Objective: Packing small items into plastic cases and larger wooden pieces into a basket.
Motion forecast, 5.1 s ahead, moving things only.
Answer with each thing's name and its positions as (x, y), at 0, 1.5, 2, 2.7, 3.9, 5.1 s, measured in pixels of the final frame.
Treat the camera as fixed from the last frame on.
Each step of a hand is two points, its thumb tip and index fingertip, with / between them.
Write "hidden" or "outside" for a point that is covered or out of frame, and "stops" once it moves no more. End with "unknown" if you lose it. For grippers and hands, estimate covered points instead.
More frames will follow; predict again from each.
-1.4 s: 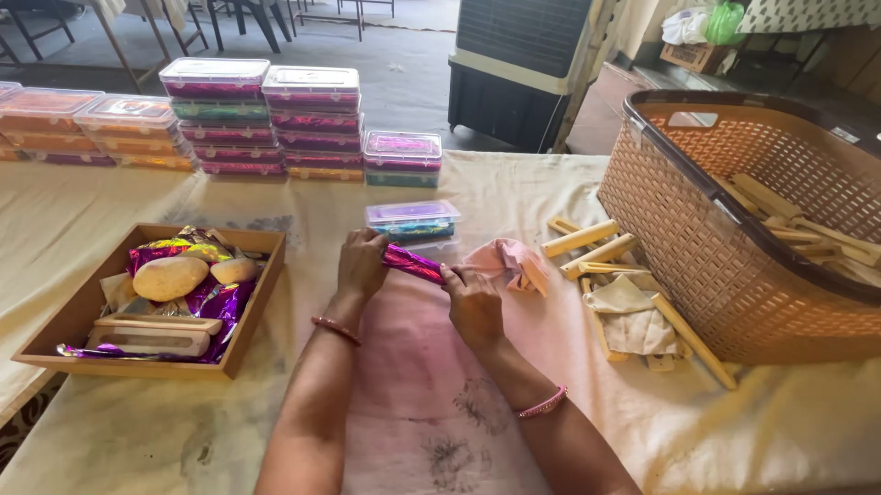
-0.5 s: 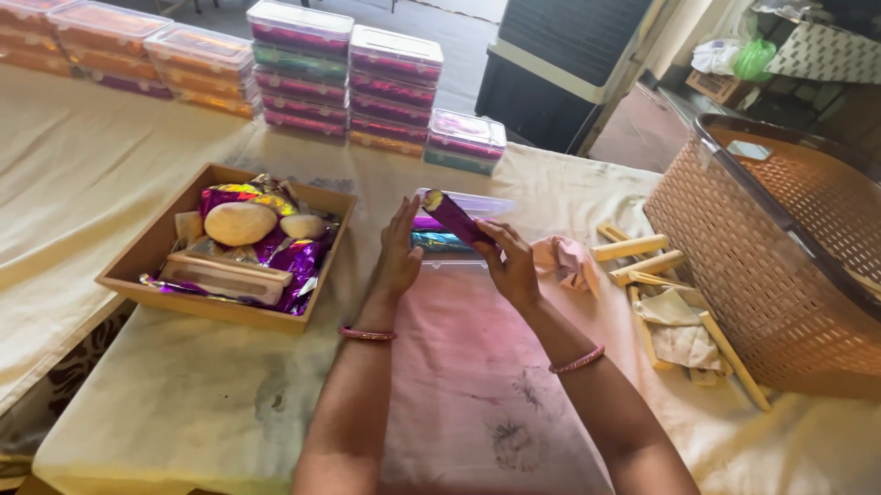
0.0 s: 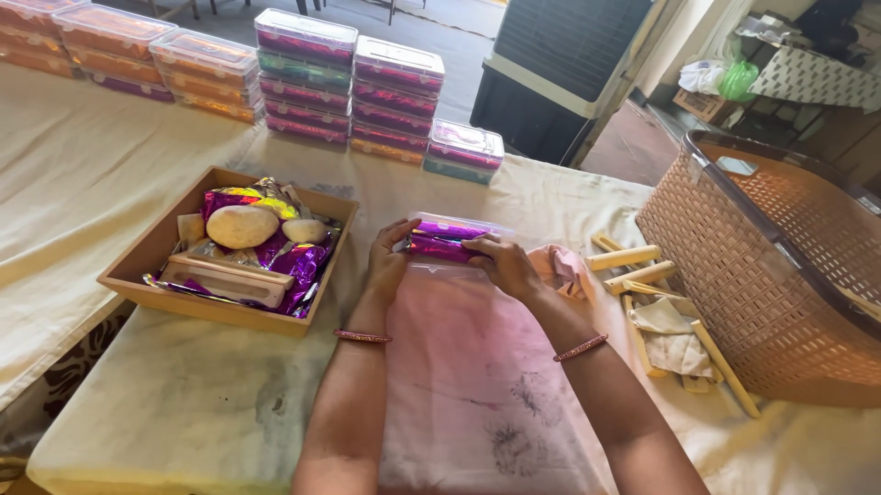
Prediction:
purple foil-wrapped roll: (443, 247) (439, 257) (440, 259) (444, 261) (451, 259) (470, 258)
left hand: (415, 254)/(419, 218) (432, 272)/(421, 244) (435, 272)/(422, 249) (441, 272)/(426, 261) (429, 265)/(419, 260) (419, 262)/(428, 259)
right hand: (470, 260)/(464, 240) (473, 260)/(459, 251) (475, 257)/(459, 254) (458, 274)/(459, 257) (480, 272)/(463, 256) (494, 265)/(527, 233)

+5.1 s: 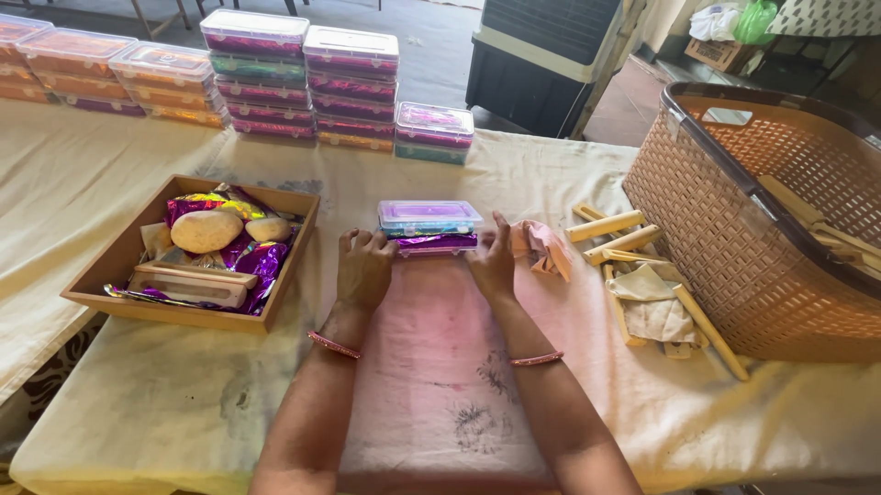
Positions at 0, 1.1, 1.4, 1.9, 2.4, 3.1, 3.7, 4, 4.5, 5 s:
clear plastic case with hinged lid: (429, 228) (429, 236) (442, 241) (429, 242) (437, 245) stops
small peach-pink cloth: (540, 247) (514, 245) (417, 211) (470, 213) (389, 226) (396, 227) (400, 242) (443, 240) (392, 223) (437, 216)
left hand: (384, 252)/(393, 248) (422, 266)/(413, 248) (424, 268)/(412, 243) (431, 274)/(375, 212) (426, 265)/(357, 214) (427, 265)/(367, 216) (437, 272)/(367, 209) (430, 270)/(367, 208) (429, 269)/(367, 206) (431, 268)/(399, 225)
right hand: (465, 248)/(496, 212) (511, 247)/(519, 241) (425, 250)/(428, 224) (449, 241)/(473, 230) (400, 263)/(395, 250) (404, 255)/(398, 248) (420, 268)/(413, 258) (474, 261)/(460, 256) (407, 250)/(391, 242) (471, 236)/(446, 226)

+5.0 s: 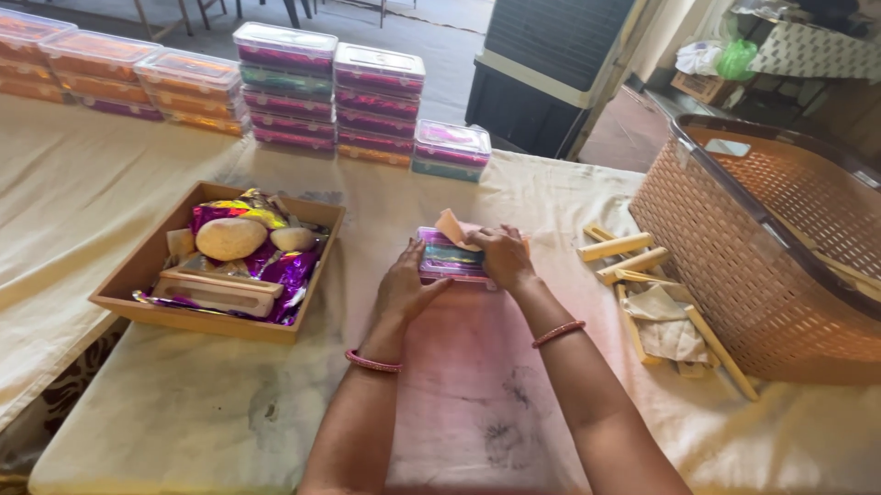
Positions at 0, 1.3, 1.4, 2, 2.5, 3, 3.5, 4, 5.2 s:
small peach-pink cloth: (458, 230) (427, 230) (427, 230) (480, 259) (417, 227) (474, 230) (499, 233) (439, 231) (447, 234)
left hand: (450, 280)/(419, 237) (441, 281)/(401, 226) (443, 283)/(405, 227) (445, 283)/(399, 221) (440, 280)/(390, 218) (443, 283)/(418, 237) (441, 284)/(420, 238) (447, 280)/(385, 220) (437, 284)/(389, 219)
right hand: (489, 249)/(465, 240) (428, 241)/(425, 234) (434, 251)/(420, 240) (499, 279)/(485, 273) (409, 254)/(404, 227) (475, 239)/(478, 225) (469, 251)/(499, 232) (409, 235)/(414, 222) (411, 240)/(425, 213)

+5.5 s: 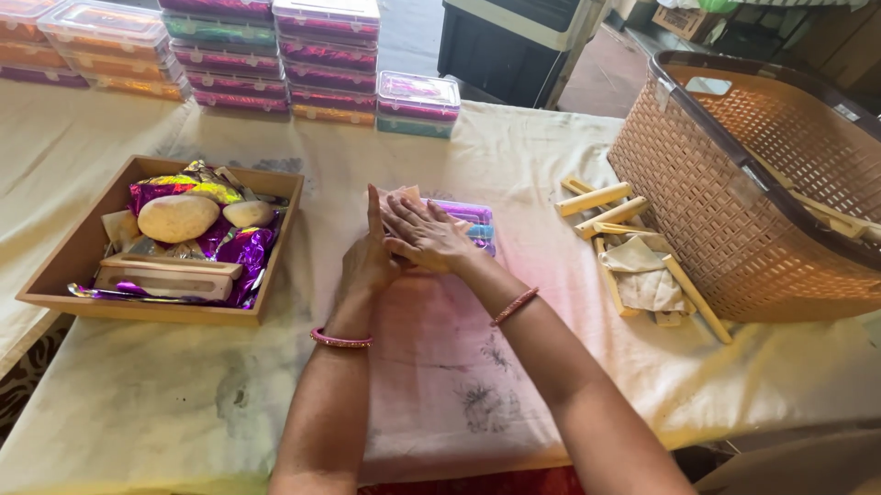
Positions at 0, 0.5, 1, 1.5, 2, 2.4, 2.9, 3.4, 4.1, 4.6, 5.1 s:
small peach-pink cloth: (405, 201) (455, 191) (402, 196) (450, 256) (426, 207) (446, 201) (507, 272) (507, 272) (507, 272) (417, 203) (403, 206)
stained beige rag: (643, 275) (643, 275) (643, 275) (643, 275) (643, 275) (643, 275) (626, 271) (758, 214) (789, 350) stops
left hand: (411, 256)/(359, 189) (423, 263)/(386, 197) (415, 259)/(367, 190) (421, 257)/(373, 189) (408, 259)/(367, 194) (419, 257)/(392, 203) (428, 264)/(422, 220) (428, 266)/(414, 220) (416, 258)/(405, 228) (416, 259)/(401, 228) (408, 259)/(376, 188)
right hand: (391, 241)/(384, 208) (433, 219)/(450, 184) (395, 236)/(400, 197) (485, 253)/(462, 256) (408, 244)/(405, 221) (415, 230)/(420, 208) (608, 259)/(617, 236) (779, 219)/(780, 206) (559, 251)/(586, 218) (415, 236)/(405, 222) (402, 238)/(387, 216)

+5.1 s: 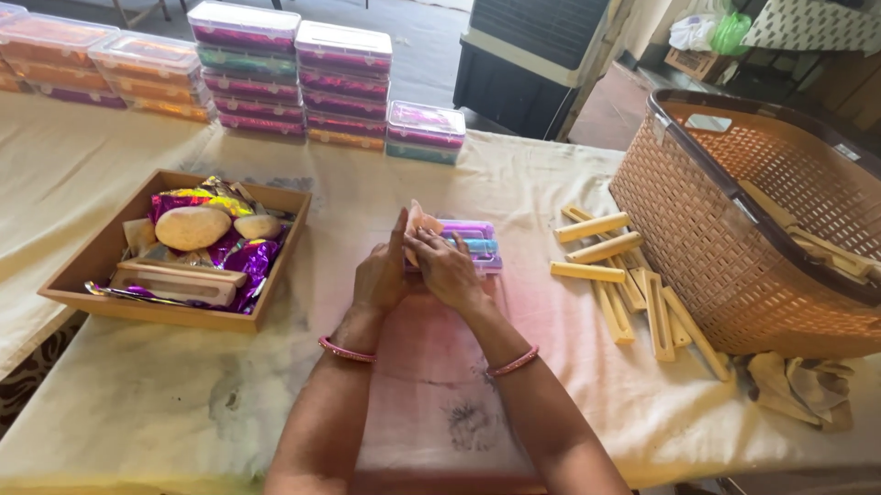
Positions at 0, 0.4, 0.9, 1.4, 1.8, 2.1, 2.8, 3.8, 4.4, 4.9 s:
small peach-pink cloth: (421, 226) (485, 217) (417, 241) (444, 226) (475, 223) (468, 224) (451, 226) (485, 224) (474, 224) (451, 228)
right hand: (419, 255)/(406, 234) (472, 227)/(481, 215) (430, 259)/(423, 254) (430, 250)/(432, 244) (441, 237)/(455, 220) (426, 247)/(452, 226) (420, 249)/(435, 231) (450, 233)/(468, 223) (441, 233)/(455, 221) (424, 248)/(432, 230)

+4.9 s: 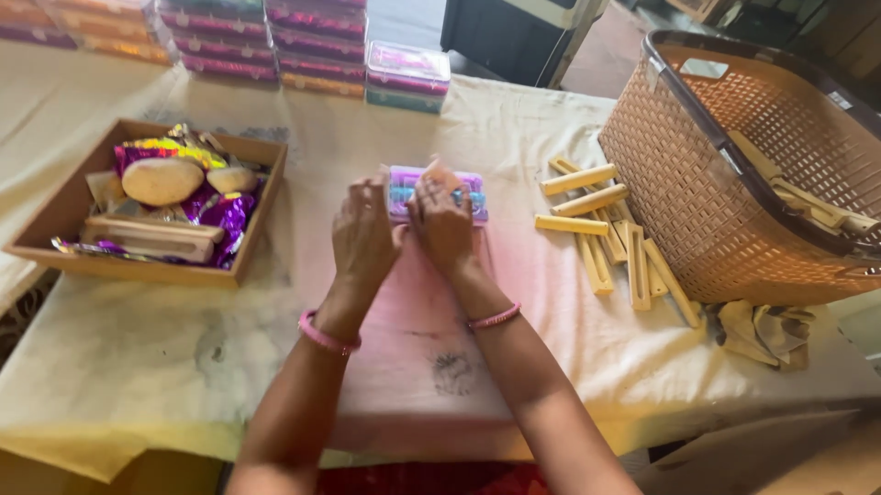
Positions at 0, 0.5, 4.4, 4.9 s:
clear plastic case with hinged lid: (435, 197) (447, 188) (451, 184) (450, 181)
small peach-pink cloth: (438, 180) (455, 174) (474, 179) (471, 176)
left hand: (405, 223)/(381, 171) (402, 415)/(404, 387) unknown
right hand: (410, 200)/(419, 182) (427, 200)/(433, 184) (443, 215)/(458, 182) (435, 205)/(453, 172)

